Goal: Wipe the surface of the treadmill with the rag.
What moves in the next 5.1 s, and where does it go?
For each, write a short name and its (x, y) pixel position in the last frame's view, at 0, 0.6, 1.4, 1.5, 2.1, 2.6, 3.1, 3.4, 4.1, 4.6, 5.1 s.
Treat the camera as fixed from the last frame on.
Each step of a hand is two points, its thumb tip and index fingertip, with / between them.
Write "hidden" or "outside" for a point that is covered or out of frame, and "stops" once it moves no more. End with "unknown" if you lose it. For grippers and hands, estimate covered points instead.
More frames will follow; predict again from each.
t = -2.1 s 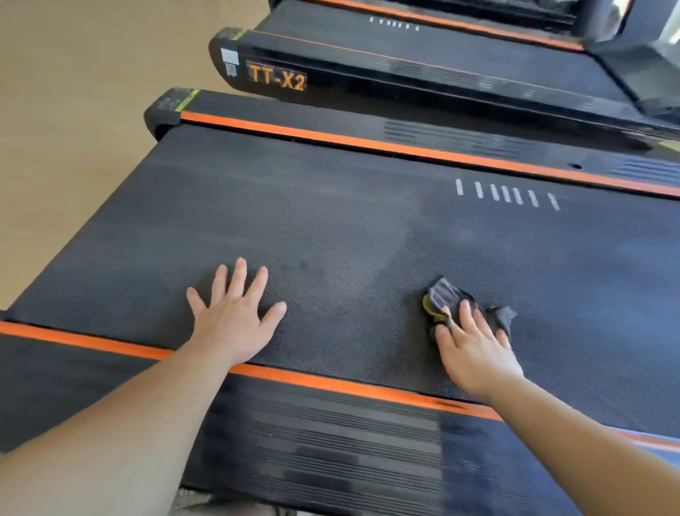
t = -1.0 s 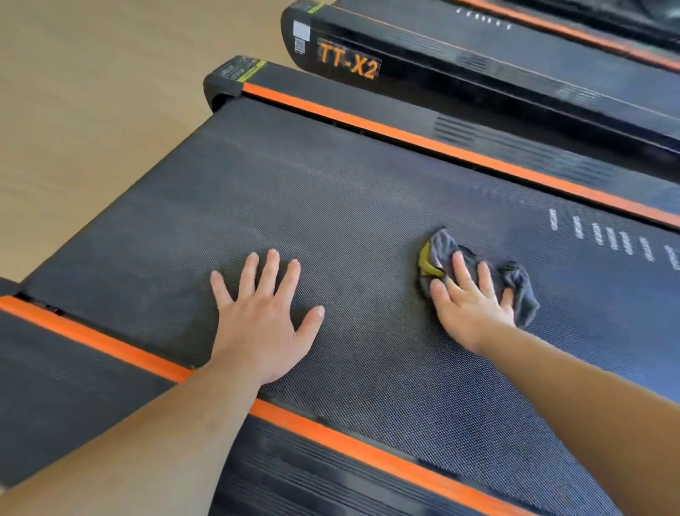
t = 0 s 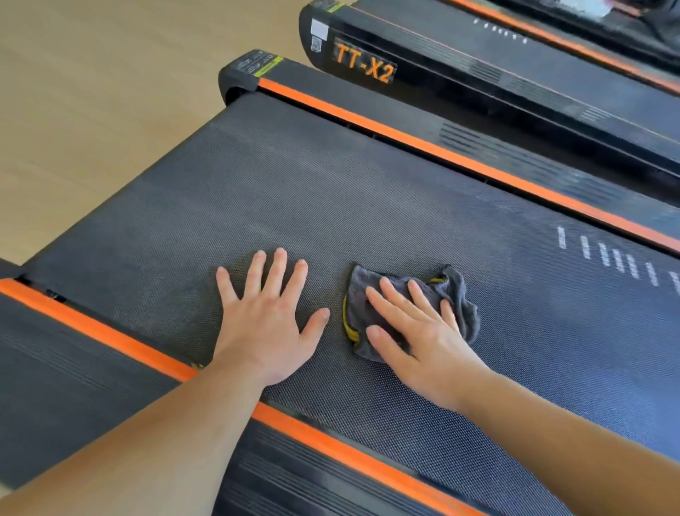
gray and yellow rag: (408, 311) (451, 277) (414, 335) (478, 316) (501, 292) (519, 258) (512, 272) (550, 249) (542, 238) (520, 229) (530, 229)
left hand: (326, 308)/(303, 258) (326, 307)/(303, 258) (326, 305)/(303, 256) (325, 307)/(302, 258) (360, 296)/(349, 253) (391, 265)/(366, 231) stops
right hand: (375, 328)/(366, 288) (400, 282)/(396, 255) (407, 357)/(382, 320) (440, 326)/(434, 293) (456, 296)/(458, 268) (480, 249)/(482, 229) (469, 284)/(464, 255) (503, 243)/(520, 226) (505, 231)/(520, 214) (485, 233)/(491, 210) (499, 241)/(500, 215)

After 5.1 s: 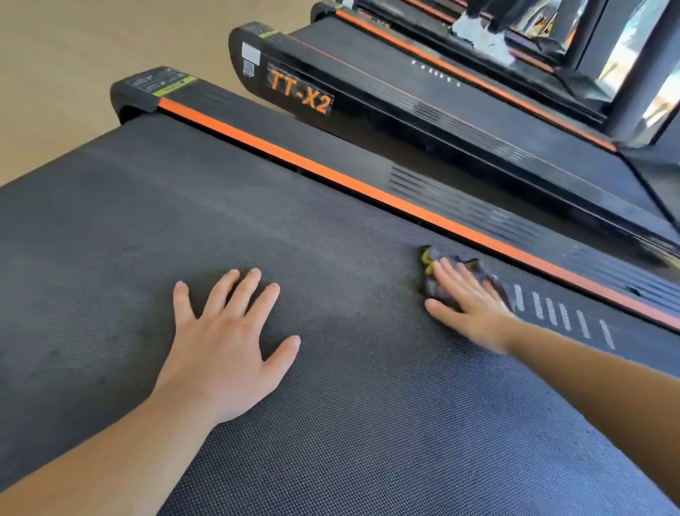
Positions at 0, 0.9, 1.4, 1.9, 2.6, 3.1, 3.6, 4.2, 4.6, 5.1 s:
gray and yellow rag: (462, 282) (455, 265) (439, 243) (352, 276) (429, 320) (330, 349) (204, 315) (211, 311) (198, 340) (219, 406)
left hand: (298, 335)/(274, 287) (298, 334)/(276, 284) (297, 328)/(277, 283) (290, 319)/(276, 283) (247, 334)/(261, 294) (106, 374)/(125, 317) (111, 374)/(125, 319) (110, 368)/(127, 311) (103, 371)/(122, 312) (104, 369)/(121, 311)
right hand: (430, 297)/(432, 264) (417, 257)/(416, 239) (411, 249)/(412, 230) (338, 292)/(316, 265) (385, 306)/(392, 288) (282, 365)/(294, 327) (143, 350)/(161, 310) (168, 347)/(170, 305) (125, 385)/(154, 341) (138, 466)/(166, 420)

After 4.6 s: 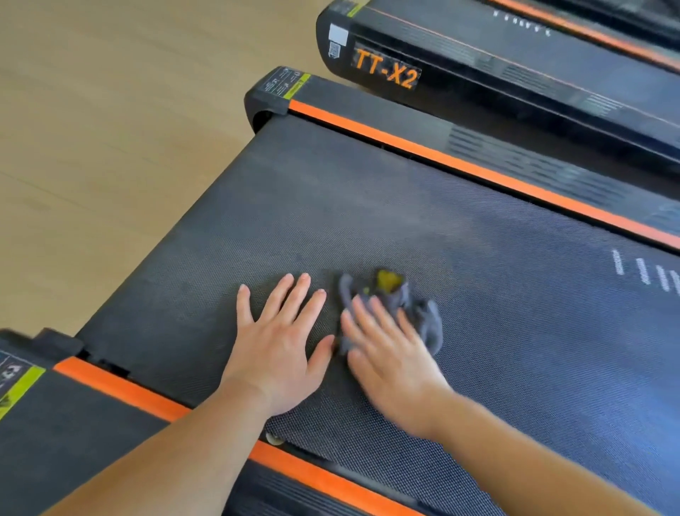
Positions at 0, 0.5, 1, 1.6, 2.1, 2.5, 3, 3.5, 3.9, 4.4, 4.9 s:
gray and yellow rag: (389, 313) (408, 362) (509, 331) (493, 400) (398, 289) (427, 244) (449, 210) (525, 225) (488, 201) (423, 213) (395, 239)
left hand: (329, 334)/(320, 291) (329, 333)/(318, 290) (332, 332)/(322, 286) (313, 330)/(312, 287) (283, 278)/(274, 239) (355, 231)/(342, 200) stops
right hand: (354, 345)/(346, 313) (369, 400)/(362, 370) (461, 329)/(470, 300) (442, 386)/(449, 351) (362, 298)/(368, 269) (401, 240)/(405, 218) (422, 214)/(423, 193) (495, 214)/(504, 203) (464, 204)/(464, 188) (412, 226)/(404, 202) (371, 254)/(365, 231)

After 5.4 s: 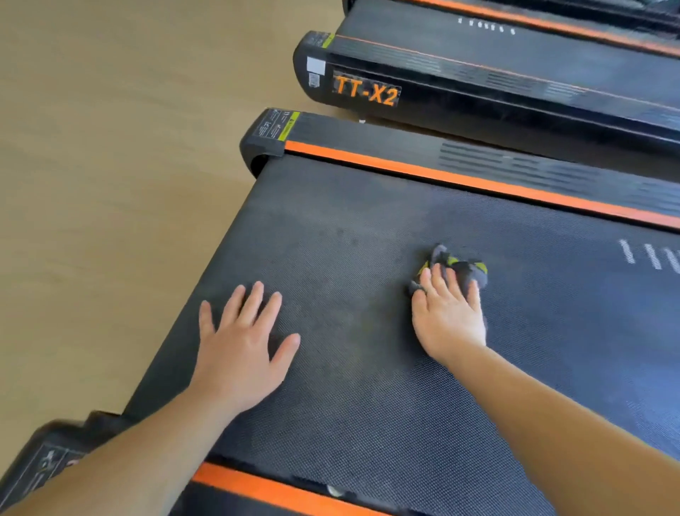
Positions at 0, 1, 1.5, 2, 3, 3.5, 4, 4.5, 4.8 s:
gray and yellow rag: (450, 277) (397, 319) (361, 374) (341, 420) (379, 346) (411, 243) (433, 262) (437, 223) (410, 207)
left hand: (296, 329)/(279, 290) (285, 333)/(273, 292) (282, 332)/(272, 292) (284, 332)/(273, 293) (283, 333)/(273, 293) (284, 332)/(273, 291) (283, 333)/(274, 296) (305, 272)/(290, 241) (307, 273)/(292, 242)
right hand: (425, 288)/(428, 267) (398, 350)/(394, 318) (358, 416)/(345, 372) (317, 488)/(302, 456) (344, 398)/(332, 363) (369, 250)/(373, 241) (402, 276)/(403, 259) (403, 228)/(407, 214) (371, 211)/(365, 195)

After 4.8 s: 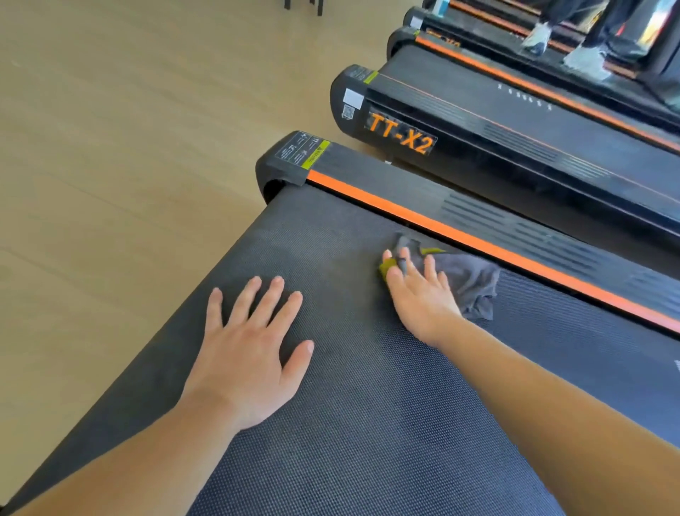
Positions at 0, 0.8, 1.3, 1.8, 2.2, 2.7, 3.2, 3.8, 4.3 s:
gray and yellow rag: (444, 278) (397, 288) (359, 352) (345, 454) (354, 423) (187, 450) (209, 404) (250, 372) (262, 358)
left hand: (308, 342)/(296, 295) (305, 337)/(296, 294) (289, 325)/(285, 287) (169, 409)/(191, 339) (95, 452)/(132, 364) (101, 440)/(150, 362) (246, 461)/(270, 392) (271, 431)/(296, 372) (283, 413)/(304, 356)
right hand: (397, 274)/(391, 250) (397, 322)/(378, 288) (308, 411)/(294, 364) (240, 500)/(256, 420) (303, 472)/(319, 412) outside/(111, 475) (324, 380)/(339, 338) (333, 361)/(350, 322) (332, 361)/(347, 320)

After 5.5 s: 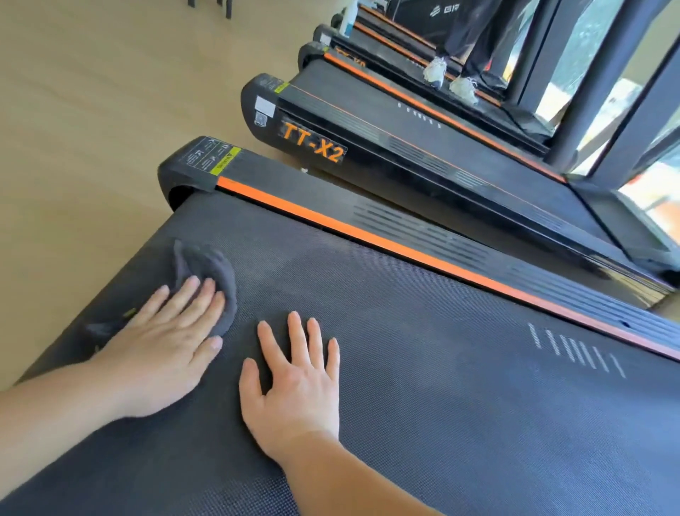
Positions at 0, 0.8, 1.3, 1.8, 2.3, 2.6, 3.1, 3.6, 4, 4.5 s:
gray and yellow rag: (175, 298) (246, 244) (283, 243) (267, 261) (243, 282) (255, 273) (303, 239) (238, 216) (174, 240) (228, 244)
left hand: (216, 335)/(213, 299) (277, 252)/(270, 228) (296, 263)/(309, 242) (267, 286)/(281, 264) (232, 307)/(254, 274) (266, 305)/(276, 278) (328, 241)/(324, 241) (232, 241)/(249, 223) (207, 262)/(205, 234) (259, 256)/(257, 240)
right hand: (250, 360)/(266, 316) (270, 323)/(282, 286) (269, 326)/(281, 296) (271, 323)/(282, 292) (270, 322)/(282, 296) (269, 326)/(282, 298) stops

